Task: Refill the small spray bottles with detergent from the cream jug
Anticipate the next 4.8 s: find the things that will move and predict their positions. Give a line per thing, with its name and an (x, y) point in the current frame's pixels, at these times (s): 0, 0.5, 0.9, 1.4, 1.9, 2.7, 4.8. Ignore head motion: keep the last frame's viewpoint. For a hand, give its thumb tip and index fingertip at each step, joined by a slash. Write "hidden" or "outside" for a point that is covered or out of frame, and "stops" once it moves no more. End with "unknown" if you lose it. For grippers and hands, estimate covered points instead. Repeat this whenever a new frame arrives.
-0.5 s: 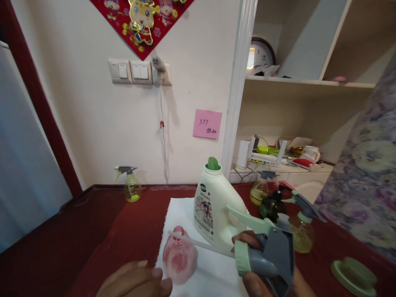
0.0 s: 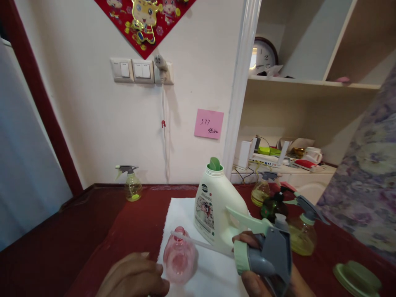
pink spray bottle: (180, 257) (180, 257) (184, 257) (187, 259) (190, 258) (188, 255) hidden
grey spray head with green collar: hidden (263, 221) (221, 201) (191, 219) (195, 220) (196, 223) (177, 226)

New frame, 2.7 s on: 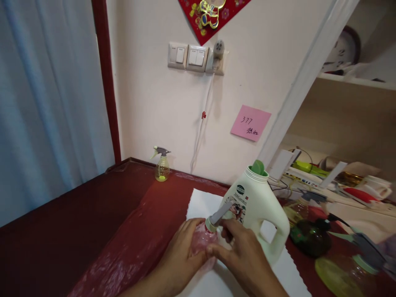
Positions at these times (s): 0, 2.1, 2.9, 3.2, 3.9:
grey spray head with green collar: (218, 217) (206, 214) stops
right hand: (212, 240)/(217, 233) (210, 217)/(207, 217) (211, 216)/(206, 218) (211, 215)/(206, 216) (210, 214)/(206, 212)

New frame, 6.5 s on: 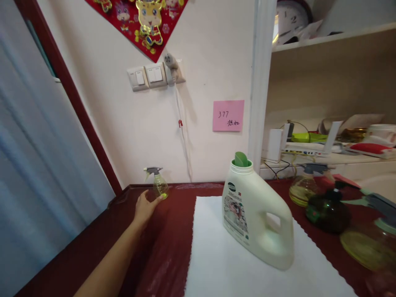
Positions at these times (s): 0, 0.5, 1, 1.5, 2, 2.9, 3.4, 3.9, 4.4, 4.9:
cream detergent jug: (254, 214) (254, 214) (254, 214) (254, 214) (254, 214) (254, 214) (254, 214) (254, 214) (248, 205) (230, 204)
small ribbed yellow spray bottle: (161, 187) (161, 185) (184, 240) outside outside (208, 283) (208, 253) (204, 244) (204, 246) (190, 237)
grey spray head with pale green nozzle: (153, 171) (155, 170) (174, 200) (222, 285) outside hidden outside outside hidden hidden
left hand: (160, 194)/(149, 189) (165, 184)/(160, 182) (200, 253)/(192, 216) outside/(220, 256) outside/(221, 262) outside/(212, 249) (219, 267)/(207, 230) (213, 255)/(200, 224) (214, 260)/(201, 227) (200, 244)/(190, 221)

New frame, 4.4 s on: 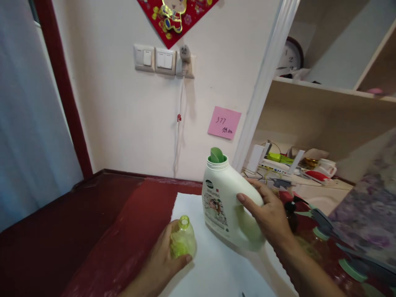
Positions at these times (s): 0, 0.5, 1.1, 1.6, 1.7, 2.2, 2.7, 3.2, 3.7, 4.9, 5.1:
cream detergent jug: (231, 205) (223, 200) (240, 200) (242, 200) (242, 200) (243, 200) (243, 198) (244, 197) stops
small ribbed yellow spray bottle: (183, 239) (172, 229) stops
left hand: (190, 253)/(180, 222) (178, 238)/(170, 215) stops
right hand: (238, 193)/(243, 181) (225, 214)/(224, 191) (224, 213)/(220, 196) (226, 214)/(220, 199) (227, 214)/(220, 199) (226, 214)/(220, 200) (228, 215)/(221, 201) (229, 214)/(221, 201) (230, 213)/(222, 201) (233, 210)/(222, 200) (233, 210)/(223, 201)

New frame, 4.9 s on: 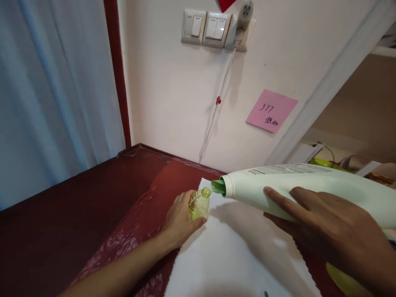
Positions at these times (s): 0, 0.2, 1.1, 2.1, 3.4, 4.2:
cream detergent jug: (302, 193) (302, 193) (302, 192) (274, 195) (262, 198) (262, 198)
small ribbed yellow spray bottle: (200, 205) (200, 205) (200, 205) (206, 211) (210, 221) (212, 224)
grey spray head with pale green nozzle: hidden hidden hidden outside outside (325, 172)
left hand: (202, 218)/(197, 195) (202, 217)/(197, 194) (201, 218)/(197, 194) (215, 226)/(205, 195) (218, 233)/(208, 204) (220, 241)/(212, 208)
right hand: (283, 207)/(270, 193) (285, 207)/(271, 195) (280, 210)/(269, 195) (278, 199)/(286, 180) outside (276, 178)/(275, 164)

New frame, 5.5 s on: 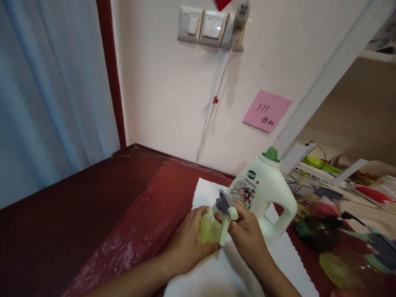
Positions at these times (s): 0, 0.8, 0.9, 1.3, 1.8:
small ribbed yellow spray bottle: (209, 227) (208, 226) (208, 226) (208, 225) (220, 231)
grey spray head with pale green nozzle: (225, 207) (218, 197) (216, 198) (220, 196) (228, 203)
left hand: (216, 247)/(212, 214) (217, 240)/(208, 206) unknown
right hand: (218, 217)/(217, 211) (218, 211)/(216, 205) (218, 210)/(214, 206) (221, 208)/(218, 210) (217, 213)/(217, 205)

